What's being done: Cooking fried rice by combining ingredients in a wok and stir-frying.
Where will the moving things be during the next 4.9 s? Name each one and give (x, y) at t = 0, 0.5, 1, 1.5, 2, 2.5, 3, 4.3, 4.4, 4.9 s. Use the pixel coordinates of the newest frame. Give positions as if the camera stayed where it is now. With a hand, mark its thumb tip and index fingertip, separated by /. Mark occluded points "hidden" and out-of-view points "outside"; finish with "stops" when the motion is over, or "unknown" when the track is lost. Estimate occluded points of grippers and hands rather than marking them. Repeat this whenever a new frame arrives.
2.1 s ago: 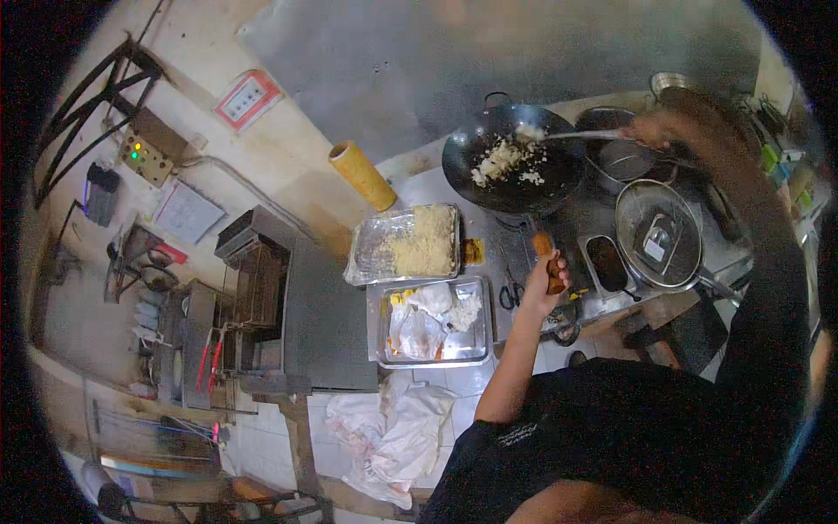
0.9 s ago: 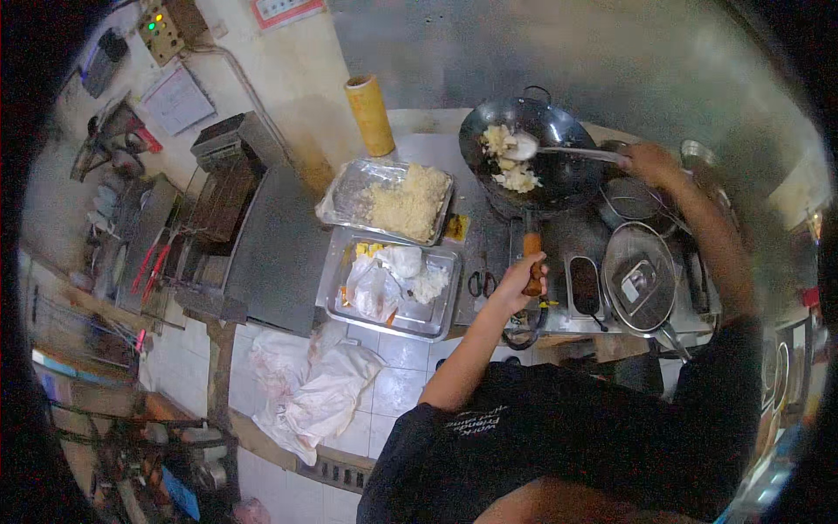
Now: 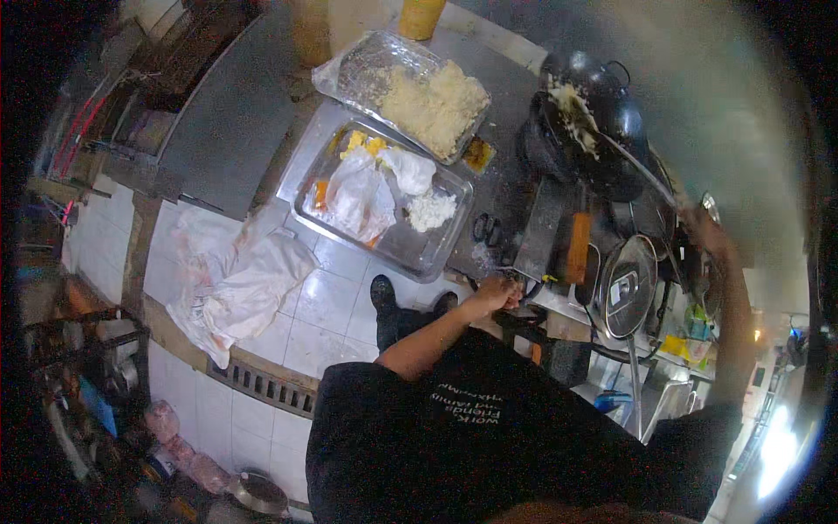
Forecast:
black wok with wooden handle: (593, 126) (593, 126) (593, 126) (575, 121) (592, 129) (589, 125) (584, 122) (586, 124) (580, 123) (589, 122)
long metal spatula: (635, 164) (643, 175) (663, 157) (636, 182) (622, 177) (644, 187) (653, 146) (648, 172) (656, 176) (655, 194)
left hand: (510, 280)/(512, 290) (503, 286)/(507, 299) (500, 259)/(499, 266) (560, 225)/(563, 235) (575, 232)/(574, 240) (574, 229)/(572, 238) (569, 229)/(565, 237) stops
right hand: (674, 209)/(676, 219) (693, 224)/(699, 226) (706, 200)/(711, 194) (674, 197)/(679, 198) (638, 216)/(635, 223) (677, 221)/(683, 224) (679, 184)/(684, 179) (676, 204)/(680, 202) (680, 202)/(682, 203) (673, 223)/(680, 226)

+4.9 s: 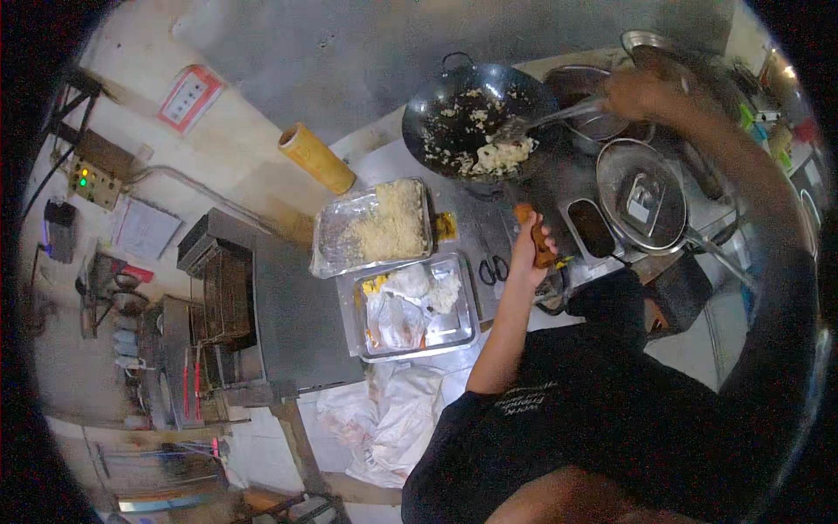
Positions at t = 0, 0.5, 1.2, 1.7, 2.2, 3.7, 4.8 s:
black wok with wooden handle: (481, 123) (483, 123) (460, 138) (475, 127) stops
long metal spatula: (563, 114) (543, 106) (508, 132) (530, 115) (567, 77) (520, 134) (526, 97)
left hand: (527, 216)/(535, 221) (529, 217)/(538, 222) (512, 225)/(524, 225) (509, 223)/(521, 223) (518, 224)/(527, 224) (537, 215)/(544, 216) (530, 218)/(539, 218)
right hand: (598, 115)/(612, 106) (585, 86)/(599, 84) (561, 114)/(580, 114) (561, 106)/(585, 111) (595, 58)/(603, 57) (565, 128)/(577, 127) (570, 92)/(592, 99)

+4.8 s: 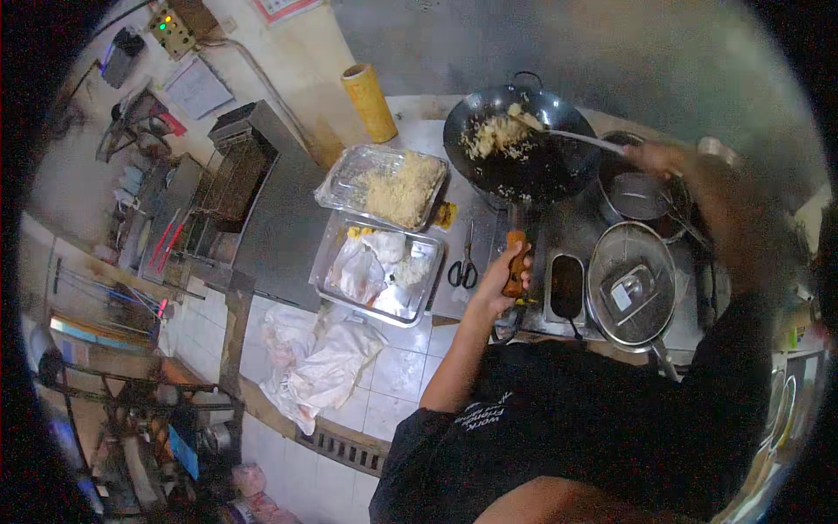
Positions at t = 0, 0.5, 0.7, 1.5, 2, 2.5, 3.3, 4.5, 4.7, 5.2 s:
long metal spatula: (581, 138) (611, 144) (587, 174) (591, 141) (638, 141) (606, 150) (583, 149) (564, 142) (582, 162) (568, 132)
left hand: (520, 243)/(529, 249) (522, 243)/(532, 247) (514, 246)/(524, 250) (519, 244)/(529, 249) (524, 247)/(534, 250) (526, 248)/(536, 252) stops
right hand: (624, 155)/(643, 172) (657, 149)/(667, 151) (625, 188)/(630, 186) (639, 136)/(660, 131) (663, 133)/(674, 126) (675, 148)/(667, 129) (678, 144)/(667, 138) (644, 117)/(641, 119) (670, 115)/(666, 114) (647, 117)/(642, 116)

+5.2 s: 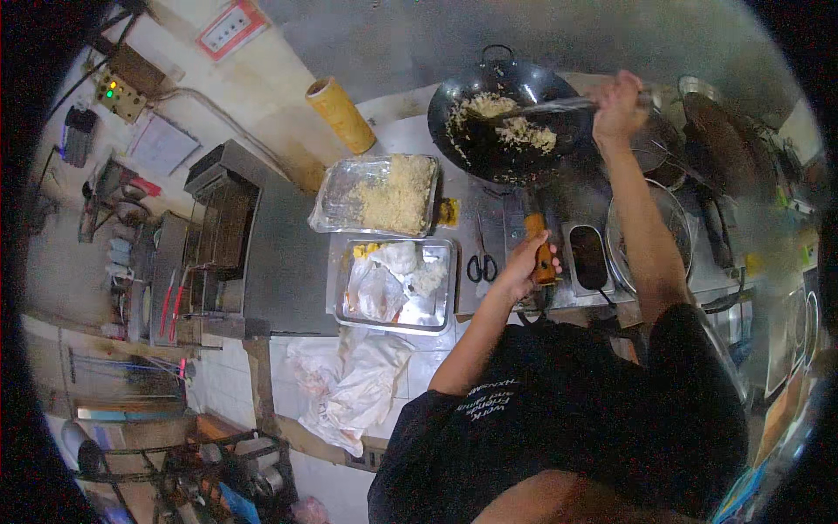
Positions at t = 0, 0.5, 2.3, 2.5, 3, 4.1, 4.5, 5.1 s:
long metal spatula: (557, 106) (582, 106) (583, 135) (617, 137) (611, 115) (590, 167) (614, 103) (559, 161)
left hand: (543, 232)/(550, 236) (543, 231)/(547, 238) (547, 230)/(551, 233) (518, 230)/(525, 231) (488, 227)/(503, 228) (519, 235)/(528, 234) (529, 234)/(538, 232) (519, 237)/(528, 235)
right hand: (632, 76)/(627, 75) (646, 85)/(641, 84) (699, 113)/(699, 132) (669, 100)/(673, 116) (660, 65)/(659, 72) (639, 183)/(638, 188) (666, 106)/(665, 105) (614, 173)/(625, 178)

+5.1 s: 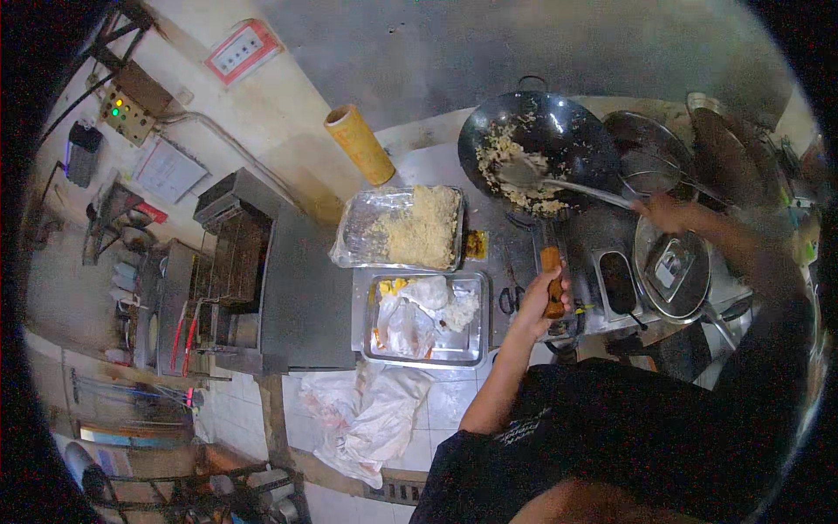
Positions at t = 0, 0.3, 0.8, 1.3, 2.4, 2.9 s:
black wok with wooden handle: (538, 155) (543, 155) (546, 157) (554, 149) (534, 159) (535, 155)
long metal spatula: (585, 190) (593, 197) (647, 167) (618, 166) (591, 127) (587, 188)
left hand: (557, 270)/(563, 267) (558, 270)/(565, 267) (589, 264)/(588, 270) (558, 265)/(559, 272) (558, 266)/(561, 266) (559, 268)/(566, 265)
right hand: (638, 199)/(646, 203) (644, 204)/(663, 215) (646, 134)/(673, 139) (640, 166)/(678, 168) (651, 132)/(649, 121) (636, 201)/(645, 201)

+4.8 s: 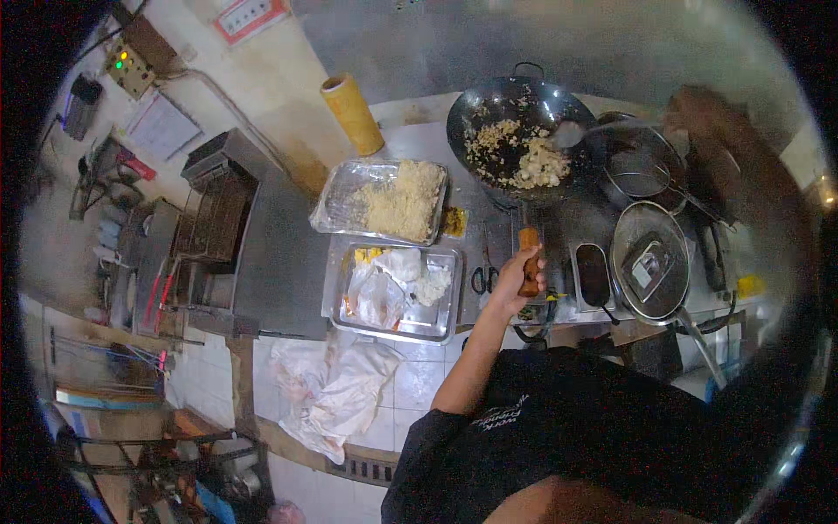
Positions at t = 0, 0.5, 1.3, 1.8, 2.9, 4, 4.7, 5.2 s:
long metal spatula: (622, 124) (627, 134) (579, 160) (602, 175) stops
large translucent plastic bag: (375, 295) (375, 295) (375, 295) (362, 287) (420, 285) (431, 252) (424, 251) (430, 248)
small crumpled white plastic bag: (401, 265) (401, 265) (401, 265) (401, 265) (401, 265) (401, 265) (378, 251) (392, 239)
left hand: (533, 249)/(541, 247) (528, 305)/(524, 325) (538, 323)/(528, 326) (400, 299)/(379, 290) (410, 305)/(396, 292) (418, 268)/(407, 259) (375, 247)/(370, 242) (405, 239)/(390, 235)
right hand: (663, 127)/(680, 125) (676, 160)/(678, 164) (652, 173)/(662, 171) (556, 315)/(560, 314) (482, 295)/(483, 287) (479, 278)/(477, 277) (447, 267)/(447, 256) (446, 278)/(450, 265)

